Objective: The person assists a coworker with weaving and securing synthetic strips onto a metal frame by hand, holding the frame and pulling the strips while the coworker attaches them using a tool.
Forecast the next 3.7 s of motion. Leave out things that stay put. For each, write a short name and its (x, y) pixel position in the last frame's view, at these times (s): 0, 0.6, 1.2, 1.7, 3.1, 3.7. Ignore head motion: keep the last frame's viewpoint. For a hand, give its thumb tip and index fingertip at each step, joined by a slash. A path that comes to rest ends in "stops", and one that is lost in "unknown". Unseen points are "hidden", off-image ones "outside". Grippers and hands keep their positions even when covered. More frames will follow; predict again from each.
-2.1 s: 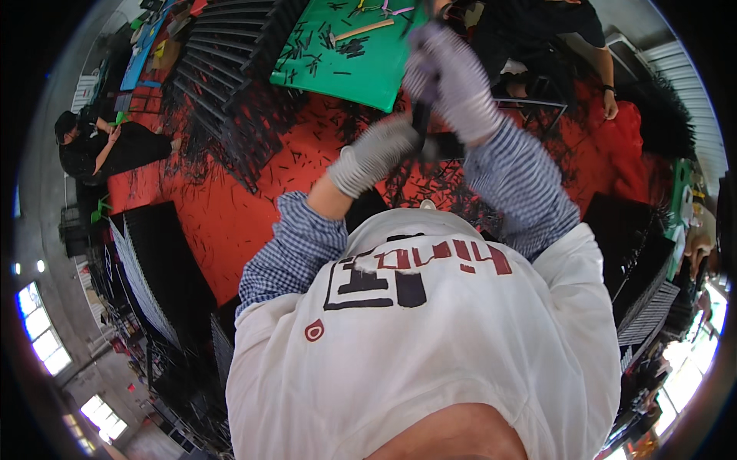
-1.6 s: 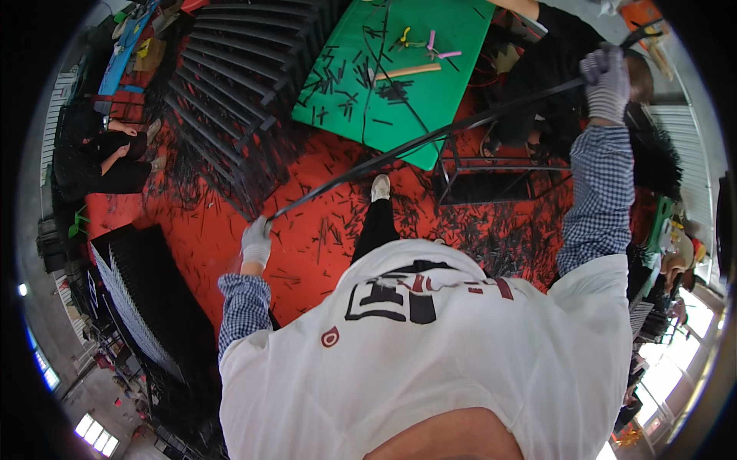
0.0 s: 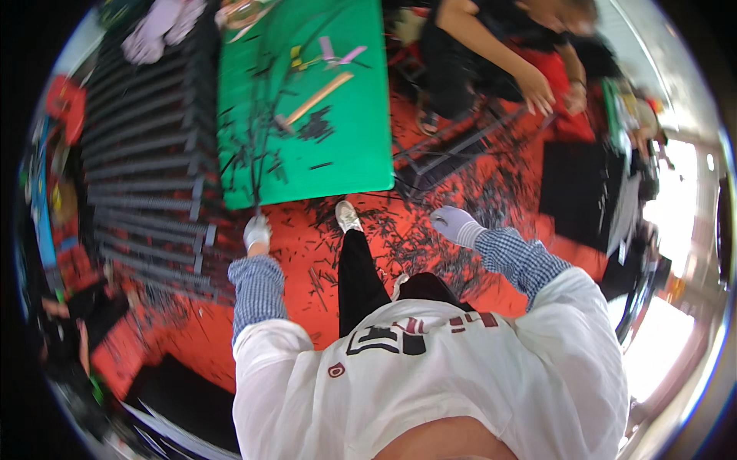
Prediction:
bunch of long black synthetic strips: (263, 103) (284, 60) stops
left hand: (261, 212)/(265, 213) (324, 264)/(325, 260) (397, 282)/(396, 276) (407, 267)/(404, 265) (470, 278)/(466, 275) (510, 239)/(503, 240)
right hand: (434, 221)/(433, 215) (476, 321)/(475, 318) (446, 373)/(443, 374) (575, 346)/(578, 338) (596, 304)/(597, 299) (629, 264)/(630, 260)

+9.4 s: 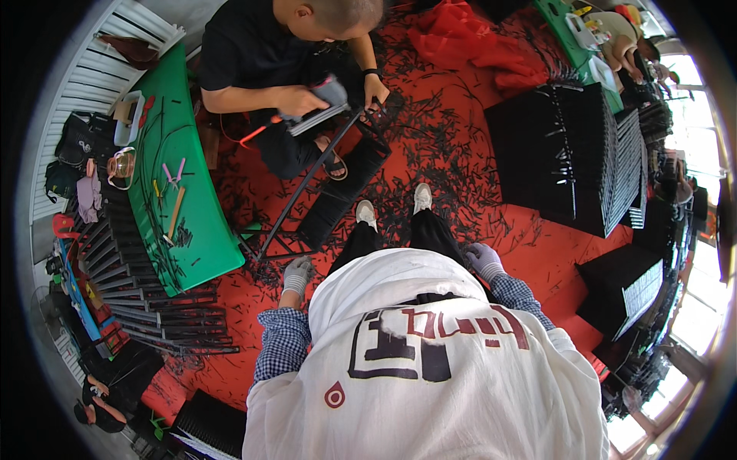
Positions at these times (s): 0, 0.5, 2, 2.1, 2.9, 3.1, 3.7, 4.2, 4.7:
left hand: (307, 258)/(310, 254) (305, 260)/(308, 256) (327, 264)/(329, 259) (337, 263)/(339, 258) (376, 284)/(376, 280) (380, 284)/(380, 280) (369, 282)/(370, 277) (368, 285)/(367, 279) (374, 288)/(373, 282)
right hand: (468, 252)/(470, 247) (465, 246)/(467, 242) (484, 241)/(485, 236) (492, 248)/(493, 243) (512, 257)/(512, 253) stops

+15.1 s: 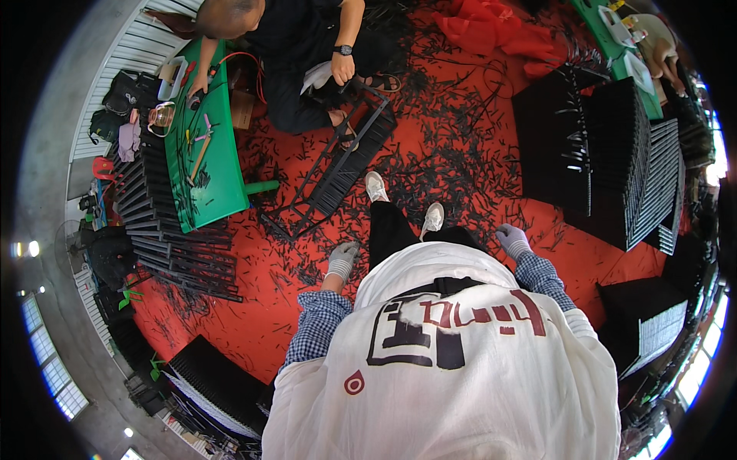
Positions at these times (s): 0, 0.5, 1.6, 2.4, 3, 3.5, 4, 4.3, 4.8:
left hand: (354, 245)/(357, 241) (355, 246)/(358, 242) (319, 245)/(322, 241) (321, 252)/(323, 249) (333, 265)/(335, 259) (335, 270)/(335, 264) (325, 246)/(329, 242) (315, 249)/(318, 244) (322, 248)/(326, 243)
right hand: (498, 230)/(501, 227) (497, 231)/(500, 228) (452, 239)/(457, 233) (456, 261)/(459, 255) (471, 292)/(473, 289) (476, 290)/(479, 287) (457, 271)/(461, 267) (452, 269)/(457, 265) (454, 250)/(457, 245)

